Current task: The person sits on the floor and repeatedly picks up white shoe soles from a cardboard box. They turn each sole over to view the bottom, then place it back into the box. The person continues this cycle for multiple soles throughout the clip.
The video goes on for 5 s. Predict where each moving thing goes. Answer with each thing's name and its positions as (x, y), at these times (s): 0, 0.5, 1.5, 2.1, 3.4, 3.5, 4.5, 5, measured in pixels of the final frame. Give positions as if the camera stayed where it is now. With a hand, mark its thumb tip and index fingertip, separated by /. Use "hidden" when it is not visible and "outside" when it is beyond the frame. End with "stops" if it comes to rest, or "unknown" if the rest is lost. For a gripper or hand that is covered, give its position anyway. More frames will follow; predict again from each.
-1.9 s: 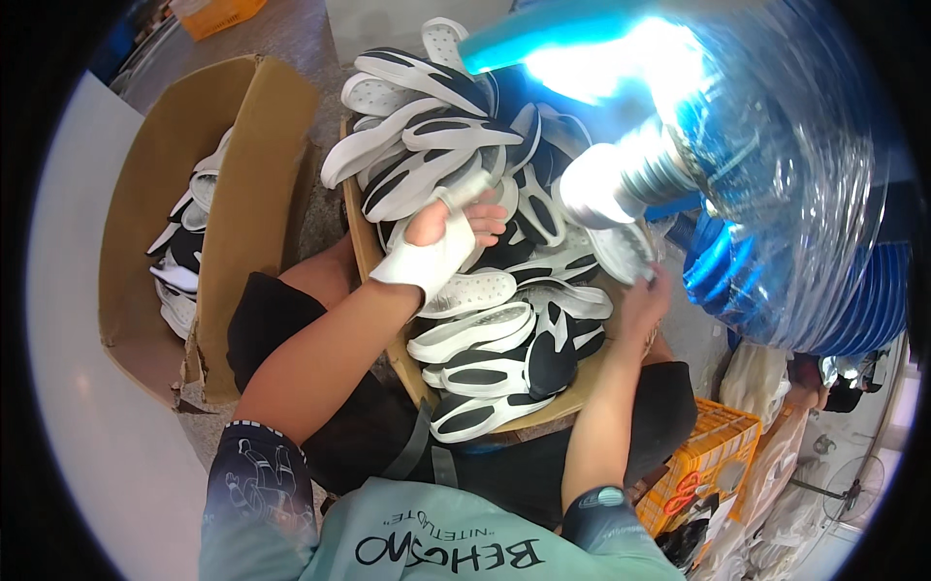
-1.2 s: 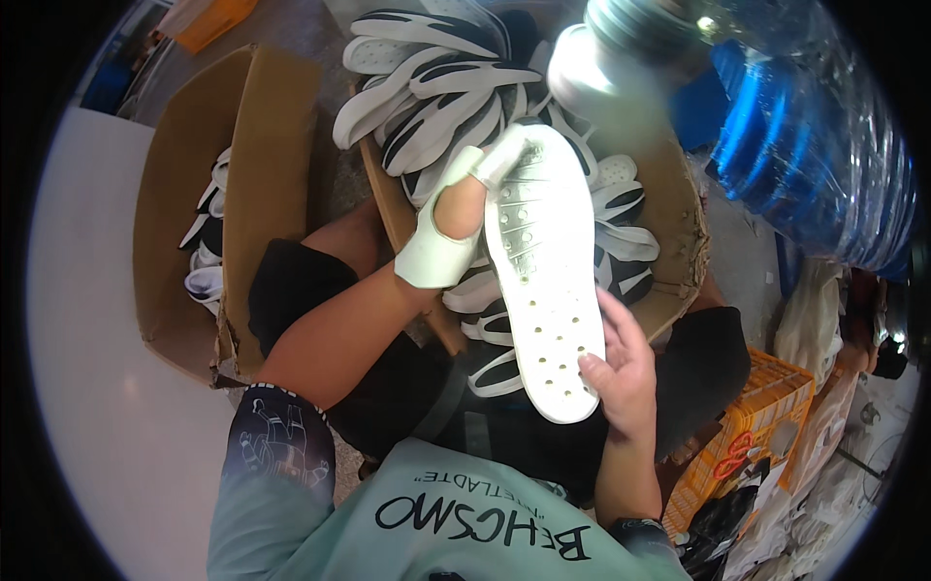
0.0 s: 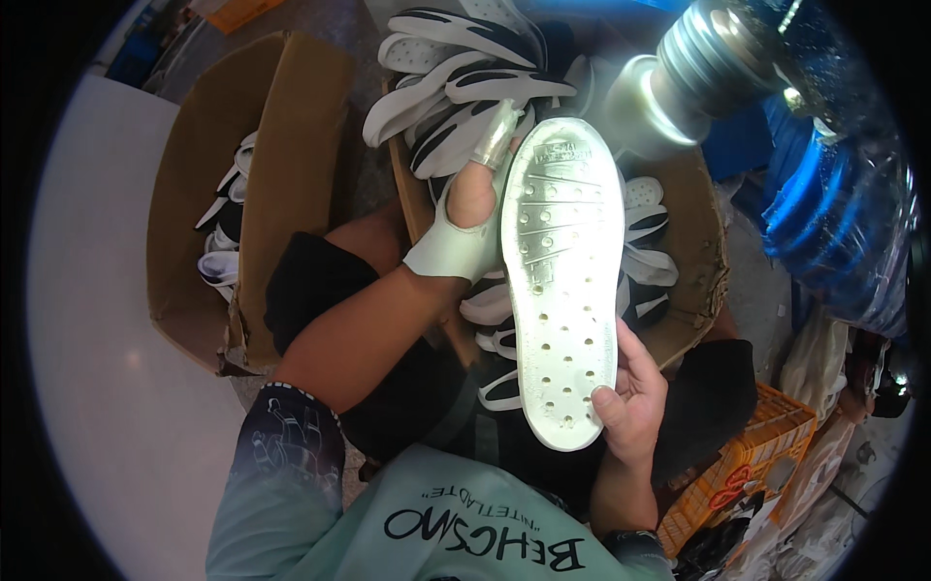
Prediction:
white and black shoe sole: (563, 283) (534, 273) (534, 277) (472, 169) hidden hidden hidden hidden
white and black shoe sole: hidden hidden hidden hidden (594, 241) (603, 237) (610, 150) (189, 214)
left hand: (502, 117)/(573, 144) (440, 107)/(488, 103) (441, 107)/(480, 108) (407, 95)/(485, 85) (507, 145)/(559, 174) (516, 157)/(573, 185) (512, 59)/(587, 55) (308, 72)/(371, 33)
right hand: (594, 390)/(606, 314) (596, 379)/(587, 318) (598, 380)/(589, 320) (565, 241)/(554, 218) (699, 257)/(706, 237) (704, 242)/(710, 222) (589, 271)/(657, 200) (532, 187)/(577, 176)

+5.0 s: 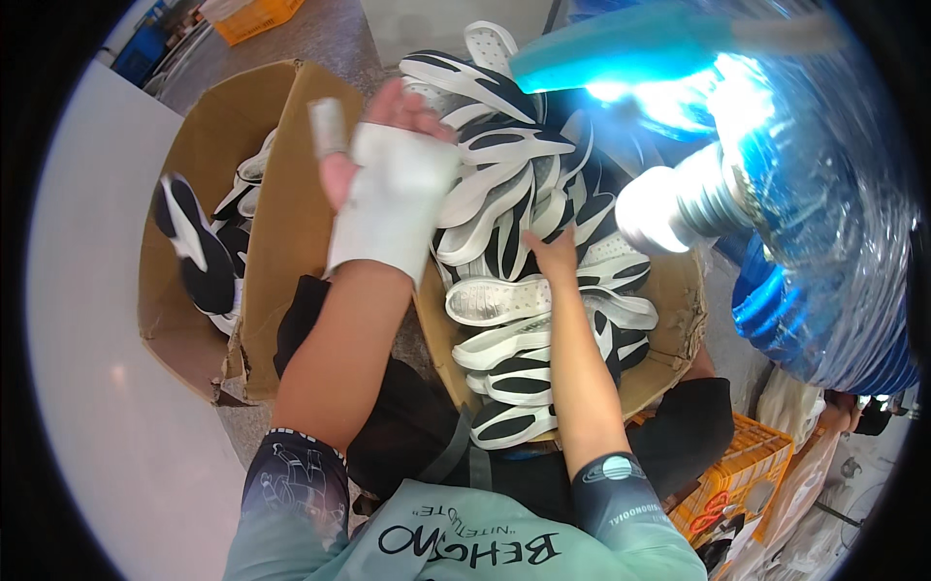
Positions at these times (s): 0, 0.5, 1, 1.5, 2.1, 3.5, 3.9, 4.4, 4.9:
white and black shoe sole: (196, 247) (229, 274) (229, 274) (229, 274) hidden hidden hidden hidden hidden
white and black shoe sole: (550, 215) (566, 277) (577, 333) (581, 309) (205, 232) hidden hidden hidden hidden
white and black shoe sole: hidden hidden hidden hidden (548, 174) (591, 256) (589, 256) (555, 241) (534, 226)
left hand: (327, 120)/(392, 89) (534, 203)/(544, 200) (526, 175)/(621, 201) (511, 167)/(608, 186) (353, 133)/(427, 93) (553, 183)/(629, 192) (539, 179)/(618, 190) (484, 176)/(574, 181) (490, 185)/(548, 174)
right hand: (523, 237)/(565, 225) (558, 330)/(584, 300) (600, 436)/(620, 386) (611, 403)/(617, 354) (548, 215)/(572, 193) (621, 386)/(645, 325) (606, 396)/(646, 330) (568, 396)/(608, 328) (566, 364)/(582, 308)

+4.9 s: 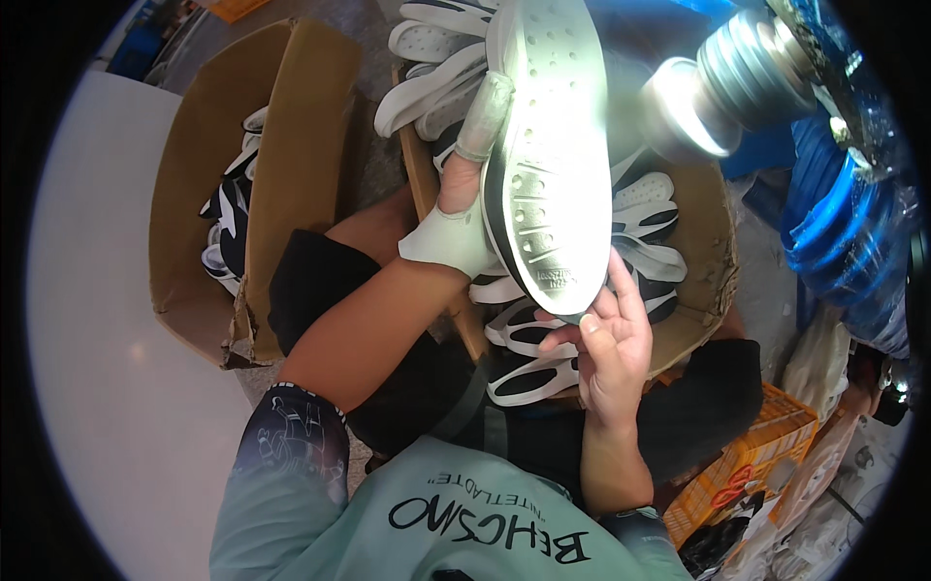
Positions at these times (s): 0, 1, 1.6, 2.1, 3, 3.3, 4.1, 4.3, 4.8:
white and black shoe sole: (550, 160) (224, 225) hidden hidden hidden hidden hidden hidden hidden
white and black shoe sole: hidden (587, 152) (539, 232) (539, 226) (209, 217) (206, 191) hidden hidden hidden
white and black shoe sole: (517, 241) (517, 241) hidden hidden (519, 249) (583, 237) (598, 252) (606, 247) (254, 132)
left hand: (491, 104)/(558, 94) (525, 115)/(545, 117) (426, 94)/(543, 89) (411, 101)/(543, 86) (410, 88)/(474, 73) (511, 126)/(536, 131) (521, 98)/(610, 105) (523, 83)/(628, 93) (289, 85)/(360, 18)
right hand: (587, 309)/(605, 247) (583, 214)/(608, 187) (599, 360)/(600, 312) (600, 346)/(606, 303) (568, 242)/(583, 228) (641, 250)/(651, 234) (627, 397)/(656, 334) (642, 390)/(659, 324) (589, 236)/(606, 219)

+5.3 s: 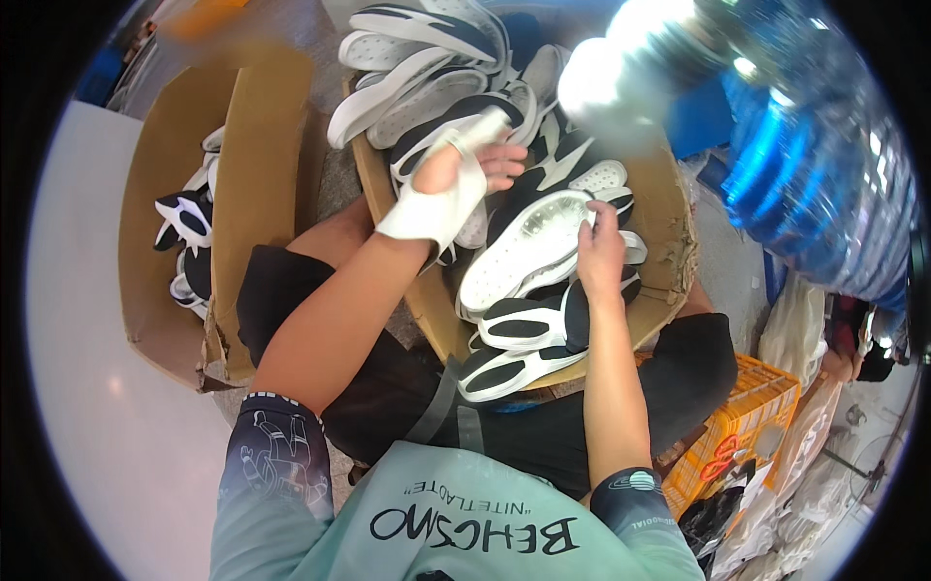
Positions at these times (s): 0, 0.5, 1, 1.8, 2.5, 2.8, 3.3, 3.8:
white and black shoe sole: (527, 251) (539, 264) (533, 270) (601, 235) (612, 202) (575, 150) (148, 260) (143, 242)
left hand: (481, 133)/(508, 130) (551, 230)/(574, 189) (548, 215)/(563, 196) (508, 109)/(599, 108) (481, 58)/(593, 41) (463, 48)/(537, 45) (313, 54)/(371, 35) (479, 138)/(514, 140)
right hand: (584, 225)/(589, 208) (620, 204)/(621, 180) (572, 273)/(619, 226) (652, 351)/(638, 295) (655, 312)/(632, 261) (645, 232)/(610, 187) (527, 233)/(558, 218) (551, 274)/(557, 247)

